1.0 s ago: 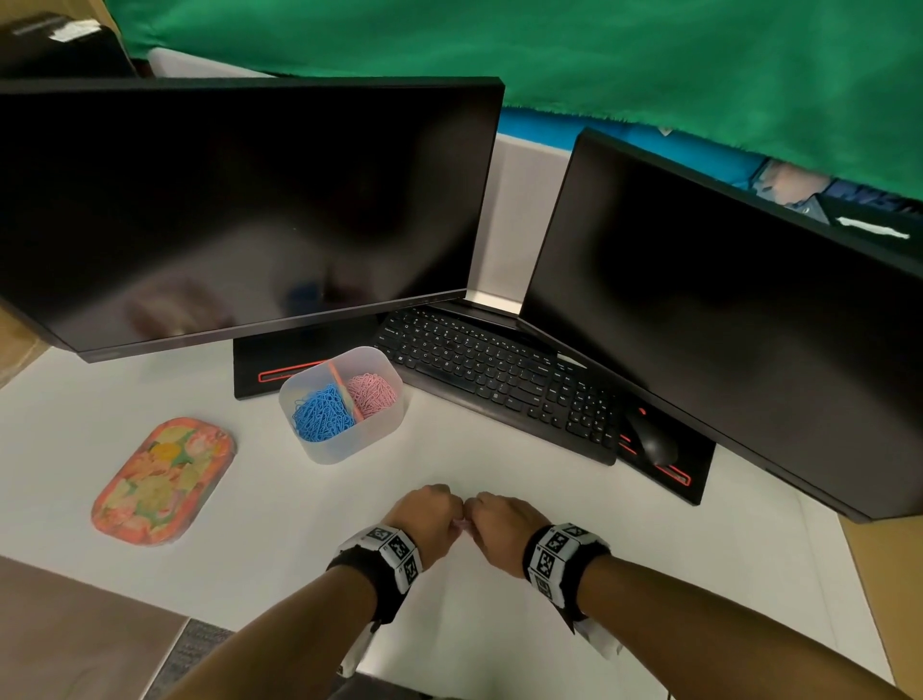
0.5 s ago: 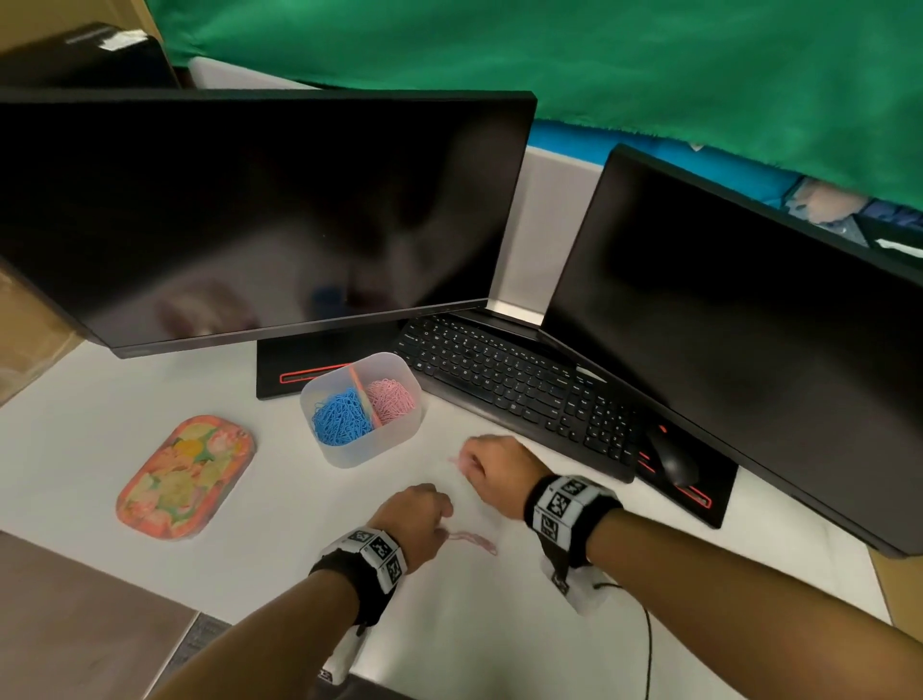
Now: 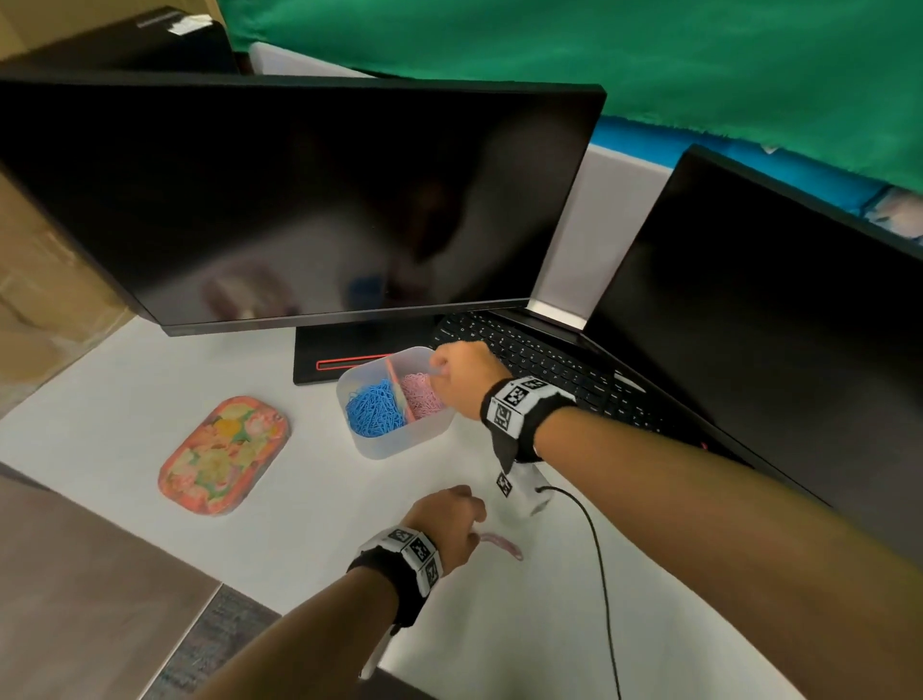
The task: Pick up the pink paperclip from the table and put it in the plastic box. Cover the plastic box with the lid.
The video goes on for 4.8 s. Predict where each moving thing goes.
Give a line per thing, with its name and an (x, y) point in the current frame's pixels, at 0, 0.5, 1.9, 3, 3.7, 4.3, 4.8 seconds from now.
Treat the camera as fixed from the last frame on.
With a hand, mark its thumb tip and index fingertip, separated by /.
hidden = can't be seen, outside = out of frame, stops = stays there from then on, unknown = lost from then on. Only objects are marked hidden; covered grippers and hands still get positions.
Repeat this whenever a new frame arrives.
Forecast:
small bunch of pink paperclips: (500, 544) (500, 544) hidden hidden hidden (421, 395) hidden
left hand: (478, 527)/(483, 506) (480, 524)/(477, 516) (504, 545)/(497, 539) (474, 517)/(486, 533) (461, 507)/(475, 510) (422, 358)/(431, 364) (289, 393)/(277, 372)
right hand: (437, 376)/(440, 382) (507, 547)/(515, 546) (542, 568)/(527, 548) (516, 668)/(516, 682) (527, 616)/(505, 615) (437, 379)/(428, 374) (457, 378)/(450, 367)

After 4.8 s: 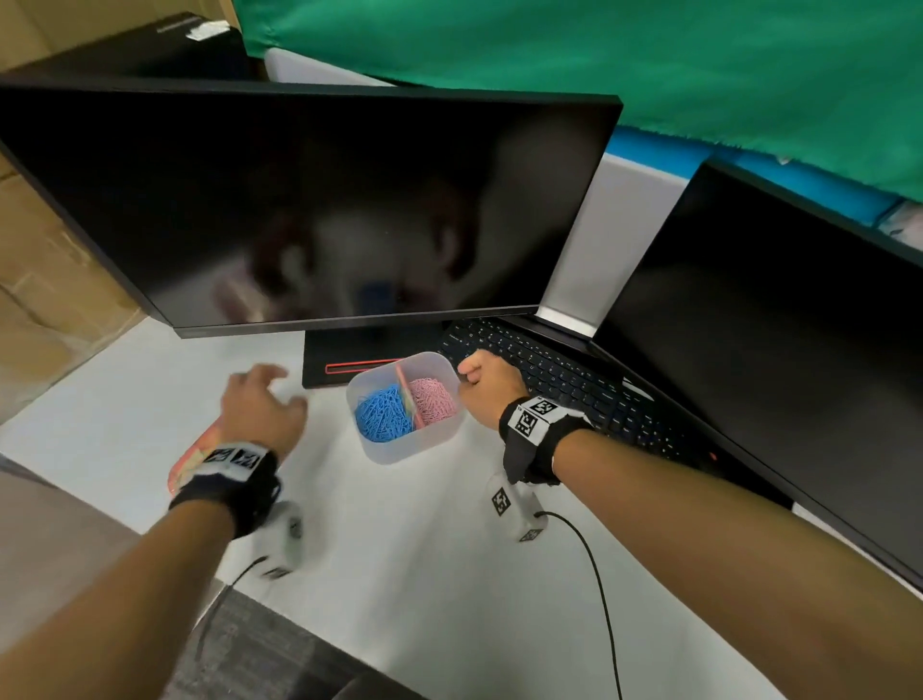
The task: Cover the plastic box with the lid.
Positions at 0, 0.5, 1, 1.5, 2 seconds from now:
colorful floral lid: (199, 455) (244, 436) (414, 384) stops
left hand: (299, 397)/(287, 376) (293, 447)/(232, 403) (434, 434)/(426, 350) (430, 436)/(422, 349) (432, 434)/(420, 345)
right hand: (467, 384)/(460, 373) (457, 386)/(454, 379) (464, 379)/(455, 396) (451, 385)/(448, 389) (458, 377)/(451, 387)

